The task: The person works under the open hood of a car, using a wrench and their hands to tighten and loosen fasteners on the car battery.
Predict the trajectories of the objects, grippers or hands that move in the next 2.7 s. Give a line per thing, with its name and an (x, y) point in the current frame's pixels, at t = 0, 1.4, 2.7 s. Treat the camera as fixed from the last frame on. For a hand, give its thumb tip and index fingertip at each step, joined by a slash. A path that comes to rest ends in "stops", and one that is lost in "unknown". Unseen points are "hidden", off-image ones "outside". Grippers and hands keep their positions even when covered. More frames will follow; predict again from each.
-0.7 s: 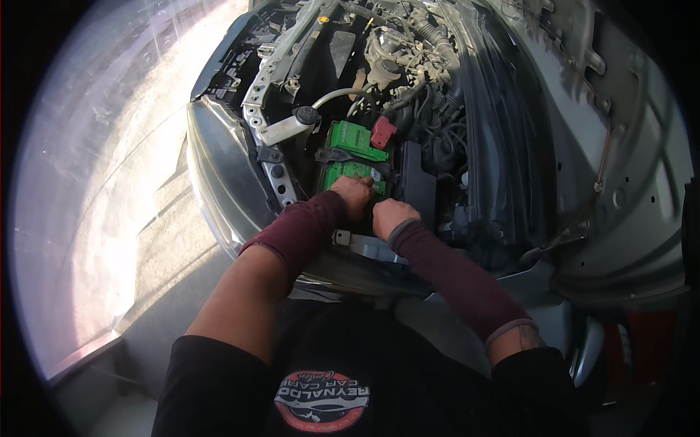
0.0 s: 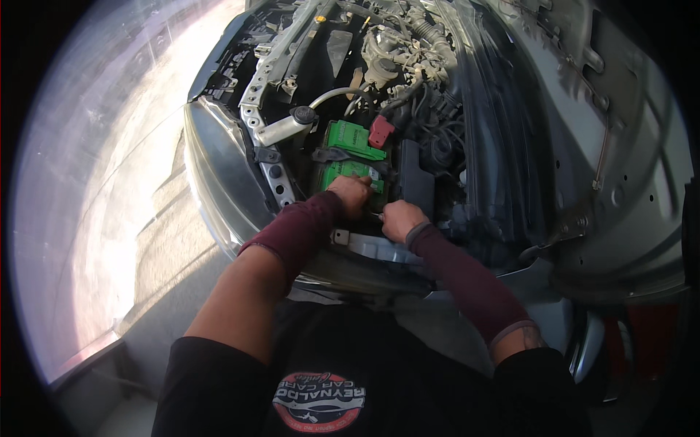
right hand: (387, 220)/(391, 221) (373, 213)/(376, 214) (379, 220)/(389, 219)

